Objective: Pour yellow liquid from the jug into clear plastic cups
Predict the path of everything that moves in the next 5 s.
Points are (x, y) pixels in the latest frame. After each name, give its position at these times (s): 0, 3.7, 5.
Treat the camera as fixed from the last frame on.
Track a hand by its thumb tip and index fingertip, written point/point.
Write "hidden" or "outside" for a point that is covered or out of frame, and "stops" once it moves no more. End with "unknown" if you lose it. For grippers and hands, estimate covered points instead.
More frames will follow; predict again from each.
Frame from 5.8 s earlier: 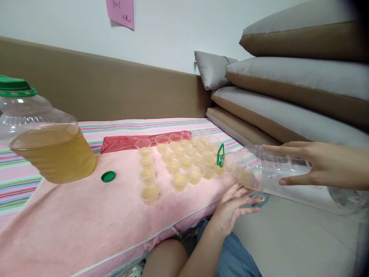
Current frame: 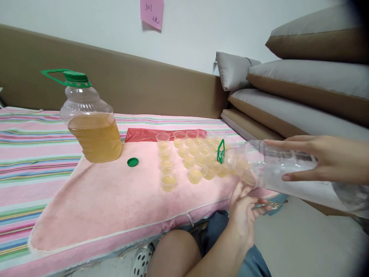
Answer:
clear plastic jug with green handle: (285, 171) (270, 160) (257, 142)
left hand: (259, 200)/(252, 180) (244, 190)/(228, 170) (233, 173)/(222, 158)
right hand: (283, 174)/(263, 142) (264, 166)/(244, 135) (240, 151)/(224, 125)

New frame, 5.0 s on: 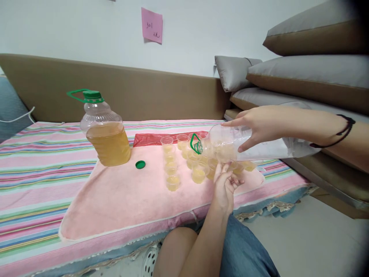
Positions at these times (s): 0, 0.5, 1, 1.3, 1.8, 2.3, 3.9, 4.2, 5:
clear plastic jug with green handle: (254, 141) (251, 141) (253, 140) (244, 133) (235, 124) (225, 117) (201, 105) (215, 106) (239, 139)
left hand: (232, 171)/(222, 157) (231, 171)/(222, 158) (227, 168)/(214, 155) (221, 162)/(211, 150) (224, 164)/(219, 152) (224, 165)/(223, 151) (222, 165)/(224, 153) (220, 163)/(225, 153) (224, 171)/(228, 163)
right hand: (237, 150)/(221, 126) (233, 150)/(216, 128) (236, 145)/(222, 123) (230, 137)/(218, 116) (221, 138)/(208, 118) (215, 137)/(199, 121) (203, 121)/(183, 125) (210, 125)/(192, 119) (229, 135)/(227, 114)

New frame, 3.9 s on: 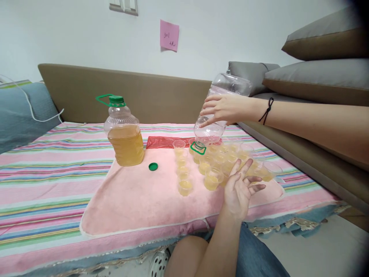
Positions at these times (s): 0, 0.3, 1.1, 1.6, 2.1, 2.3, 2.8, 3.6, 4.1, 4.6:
clear plastic jug with green handle: (219, 109) (233, 110) (259, 145) (276, 198) (118, 195) (100, 179) (107, 172) (104, 177) (107, 177) (108, 177)
green bottle cap: (153, 166) (153, 166) (153, 166) (153, 166) (153, 166) (153, 166) (149, 172) (100, 107) (90, 116) (87, 117)
left hand: (240, 171)/(242, 159) (238, 170)/(243, 160) (243, 179)/(246, 171) (273, 230)/(227, 172) (130, 221)/(94, 188) (123, 190)/(67, 179) (122, 187)/(80, 173) (91, 172)/(76, 147) (108, 161)/(96, 142) (107, 161)/(96, 143)
right hand: (220, 126)/(199, 129) (227, 130)/(208, 123) (248, 141)/(245, 118) (295, 194)/(280, 156) (171, 215)/(176, 181) (153, 190)/(161, 174) (146, 170)/(152, 162) (104, 121)/(91, 110) (95, 129)/(77, 121) (89, 128)/(83, 125)

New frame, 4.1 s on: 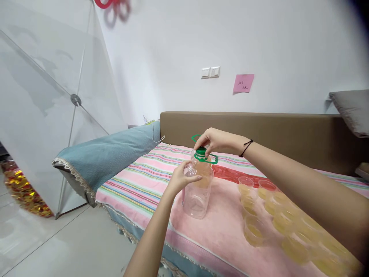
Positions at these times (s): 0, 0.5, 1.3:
right hand: (203, 158)/(195, 152) (200, 157)/(196, 154) (191, 154)/(193, 147)

